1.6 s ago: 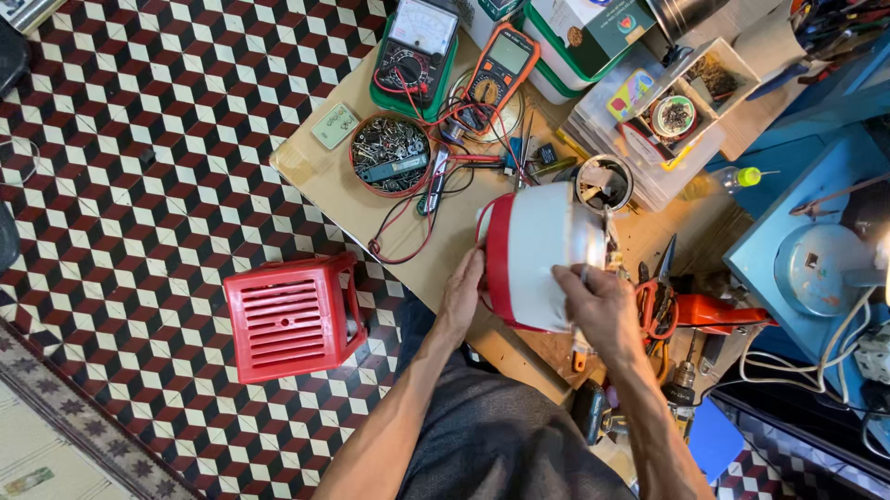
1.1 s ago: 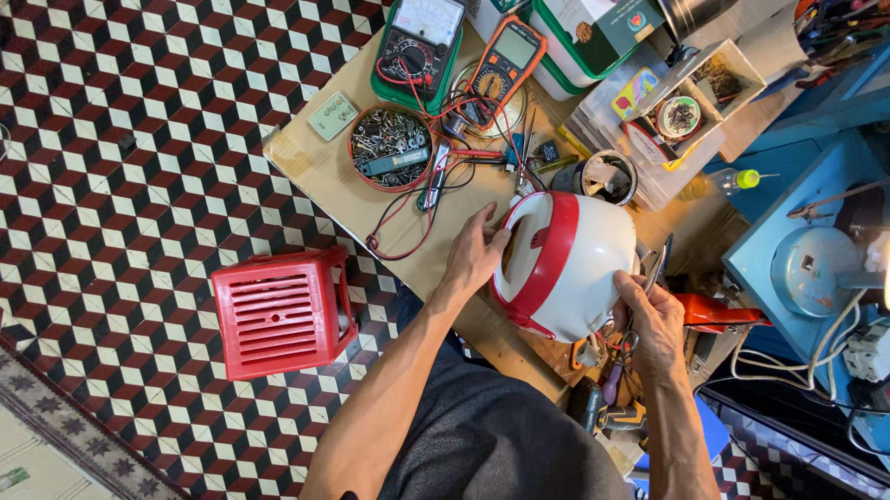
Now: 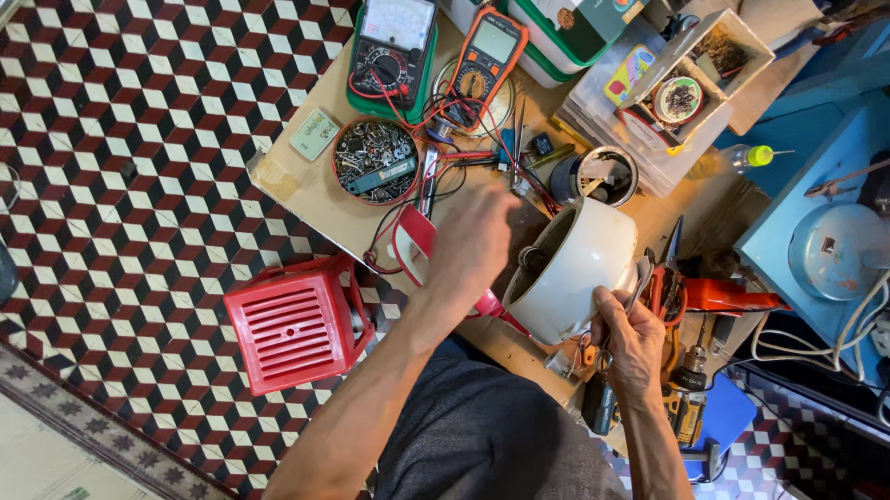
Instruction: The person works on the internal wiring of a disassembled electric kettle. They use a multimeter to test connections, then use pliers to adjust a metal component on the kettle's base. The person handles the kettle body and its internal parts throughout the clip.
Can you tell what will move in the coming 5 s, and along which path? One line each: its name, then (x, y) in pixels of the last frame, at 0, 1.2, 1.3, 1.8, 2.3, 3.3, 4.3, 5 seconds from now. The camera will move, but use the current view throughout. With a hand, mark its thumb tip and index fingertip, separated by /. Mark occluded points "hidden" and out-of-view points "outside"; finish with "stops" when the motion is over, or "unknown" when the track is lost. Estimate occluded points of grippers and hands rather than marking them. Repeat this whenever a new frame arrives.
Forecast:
white cooker with red hinged lid: (573, 271) (554, 293) stops
small shiny metal cylinder: hidden (762, 345) (775, 355) (775, 360) (755, 345) (727, 311) (720, 289) (765, 323)
yellow-handled needle-nose pliers: hidden (685, 362) (685, 362) (685, 362) (685, 362) (685, 362) (684, 359) (710, 403)
left hand: (496, 226)/(506, 206) (773, 366)/(751, 315) (786, 372)/(765, 332) (785, 353)/(763, 346) (762, 337)/(742, 327) (731, 290)/(743, 303) (720, 266)/(738, 278) (768, 300)/(769, 296)
right hand: (606, 294)/(591, 304) (649, 340)/(646, 328) (648, 347)/(647, 334) (658, 358)/(644, 362) (665, 346)/(642, 348) (632, 360)/(623, 355) (695, 356)/(703, 353) (727, 408)/(713, 406)

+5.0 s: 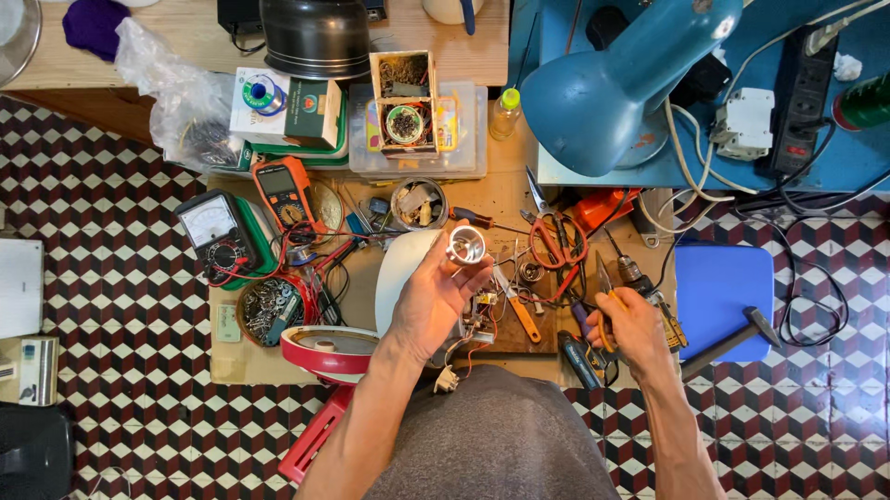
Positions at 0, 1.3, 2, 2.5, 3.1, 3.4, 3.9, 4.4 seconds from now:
small shiny metal cylinder: (467, 246) (419, 271) (424, 271) stops
yellow-handled needle-nose pliers: (606, 299) (477, 318) (477, 314) (475, 315) (480, 315) (480, 314) (477, 314) (483, 308)
left hand: (439, 236)/(465, 224) (404, 246)/(426, 254) (410, 246)/(434, 252) stops
right hand: (602, 297)/(597, 302) (473, 338)/(471, 325) (474, 335)/(473, 329) (473, 338)/(470, 333) (476, 336)/(470, 335) (476, 333)/(464, 335) (473, 334)/(461, 339) (479, 334)/(473, 328)

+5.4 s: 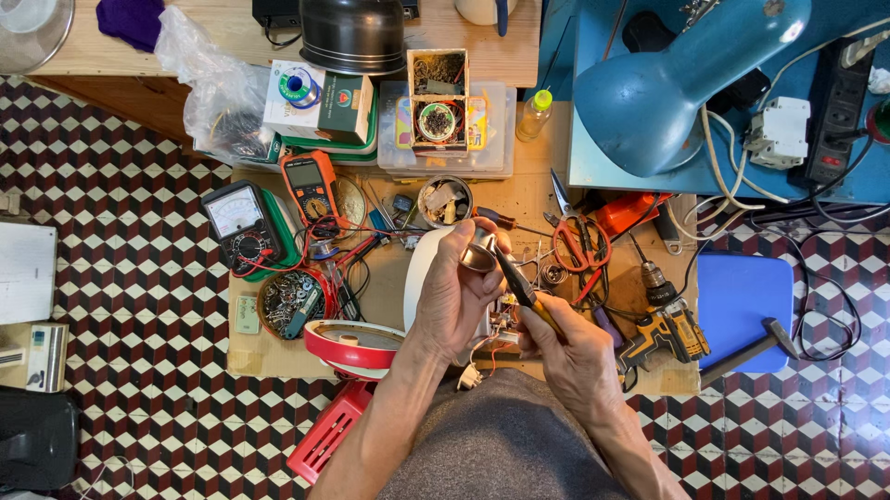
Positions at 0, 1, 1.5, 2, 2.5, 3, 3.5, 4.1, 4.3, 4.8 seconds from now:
small shiny metal cylinder: (480, 251) (471, 261) (463, 263) (469, 259) (482, 255) (498, 255) (500, 257) (471, 246) stops
yellow-handled needle-nose pliers: (526, 294) (520, 308) (506, 309) (507, 301) (516, 296) (528, 295) (531, 294) (507, 295) stops
left hand: (462, 225)/(489, 231) (457, 227)/(484, 242) (449, 225)/(471, 245) (458, 230)/(477, 243) (472, 228)/(487, 236) (489, 225)/(501, 237) (491, 230)/(501, 236) (450, 222)/(476, 231) (444, 220)/(479, 219) (445, 227)/(469, 229)
right hand: (526, 319)/(519, 301) (522, 332)/(518, 313) (498, 329)/(500, 325) (501, 324)/(506, 322) (510, 319)/(514, 322) (523, 317)/(520, 322) (528, 315)/(520, 319) (501, 316)/(510, 307) (501, 311)/(511, 295) (506, 309)/(516, 293)

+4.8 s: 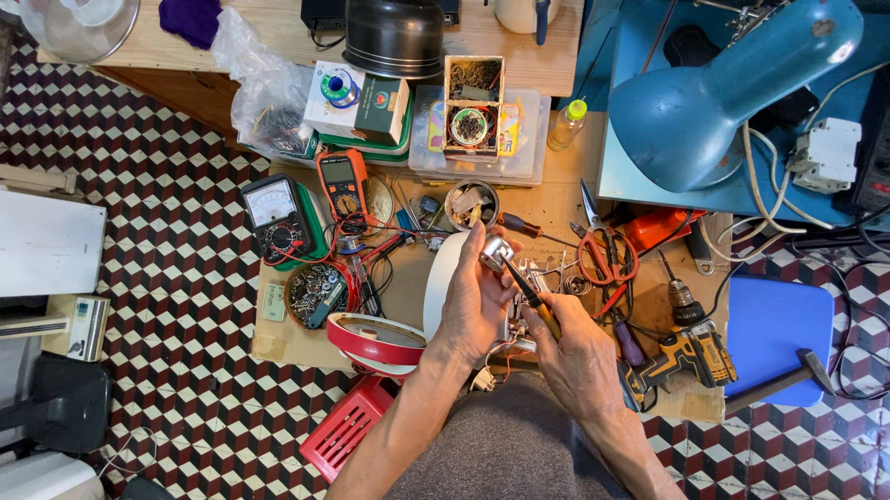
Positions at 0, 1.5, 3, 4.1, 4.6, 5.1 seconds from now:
yellow-handled needle-nose pliers: (534, 299) (552, 290) (542, 300) (523, 309) stops
left hand: (474, 229)/(497, 233) (525, 274)/(510, 224) (518, 282)/(517, 229) (477, 219)/(490, 251) stops
right hand: (529, 315)/(540, 300) (555, 311)/(551, 291) (537, 315)/(536, 343) (522, 329)/(510, 336) (522, 331)/(515, 319) (523, 325)/(517, 330)

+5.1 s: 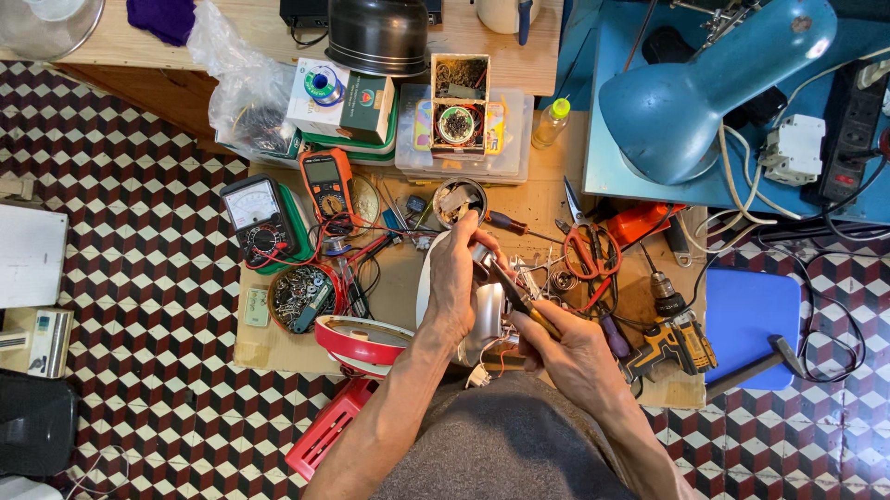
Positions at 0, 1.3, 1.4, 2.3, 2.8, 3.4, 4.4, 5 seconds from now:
small shiny metal cylinder: (483, 260) (487, 263) (490, 261) (497, 260) (520, 258) (511, 251) (508, 252) (488, 250)
yellow-handled needle-nose pliers: (520, 301) (525, 303) (528, 302) (533, 306) (557, 297) (569, 295) (565, 297) (522, 302)
left hand: (469, 214)/(486, 244) (469, 214)/(495, 249) (469, 214)/(497, 250) (480, 217)/(508, 251) (507, 263)/(522, 234) (511, 271)/(504, 225) (508, 269)/(497, 226) (474, 246)/(476, 226)
right hand: (520, 321)/(513, 327) (525, 328)/(516, 321) (526, 327)/(518, 315) (530, 328)/(529, 311) (551, 311)/(544, 294) (562, 307)/(547, 314) (562, 306)/(537, 319) (525, 311)/(503, 319)

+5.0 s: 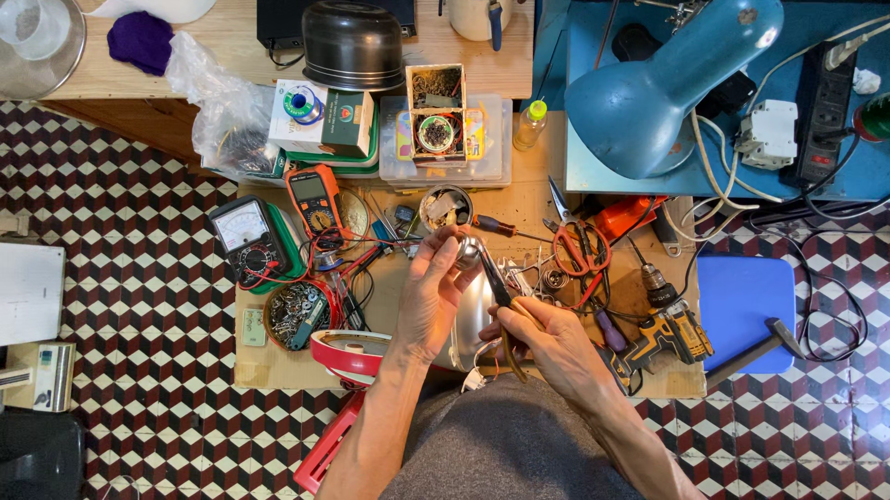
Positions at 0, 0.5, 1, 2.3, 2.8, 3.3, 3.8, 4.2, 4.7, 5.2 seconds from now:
yellow-handled needle-nose pliers: (505, 301) (504, 296) (514, 298) (514, 285) (518, 284) (510, 283) stops
left hand: (453, 250)/(455, 230) (456, 252)/(460, 221) (462, 257)/(466, 219) (467, 250)/(477, 216) (474, 251)/(481, 215) (464, 250)/(475, 218) (458, 239)/(479, 228) stops
right hand: (508, 311)/(488, 320) (504, 313)/(492, 315) (517, 313)/(504, 327) (514, 300)/(500, 294) (516, 300)/(512, 313) (513, 303)/(505, 297) (504, 300)/(497, 301) (508, 300)/(502, 301) (503, 299)/(499, 311) (503, 295)/(500, 320)

